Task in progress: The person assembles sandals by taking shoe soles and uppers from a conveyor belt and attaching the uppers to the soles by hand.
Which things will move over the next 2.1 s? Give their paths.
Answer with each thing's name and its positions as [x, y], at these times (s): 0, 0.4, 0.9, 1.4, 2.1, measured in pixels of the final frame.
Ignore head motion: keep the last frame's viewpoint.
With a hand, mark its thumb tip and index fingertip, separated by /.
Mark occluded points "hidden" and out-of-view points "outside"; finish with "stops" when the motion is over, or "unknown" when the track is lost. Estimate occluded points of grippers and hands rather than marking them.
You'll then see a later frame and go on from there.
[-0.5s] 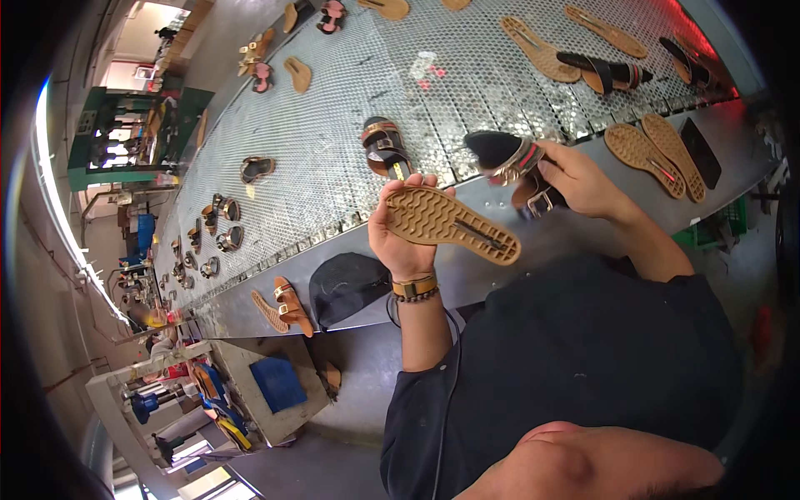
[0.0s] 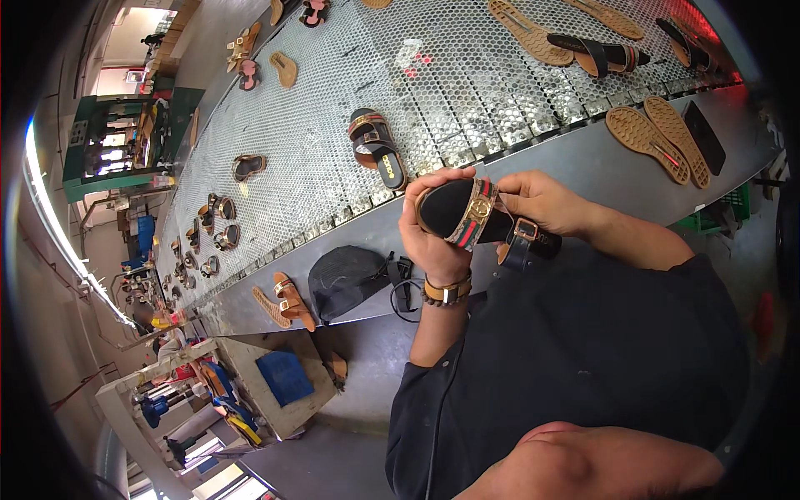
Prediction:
black sandal upper with striped and buckled straps: [488, 221] [532, 190] [587, 159] [633, 131] [670, 91]
left hand: [406, 200]/[441, 179] [463, 166]/[496, 150] [547, 129]/[565, 109] [621, 110]/[610, 92] [640, 91]/[640, 87]
right hand: [493, 199]/[483, 213] [532, 172]/[526, 186] [584, 149]/[577, 158] [633, 123]/[627, 127] [688, 80]/[680, 77]

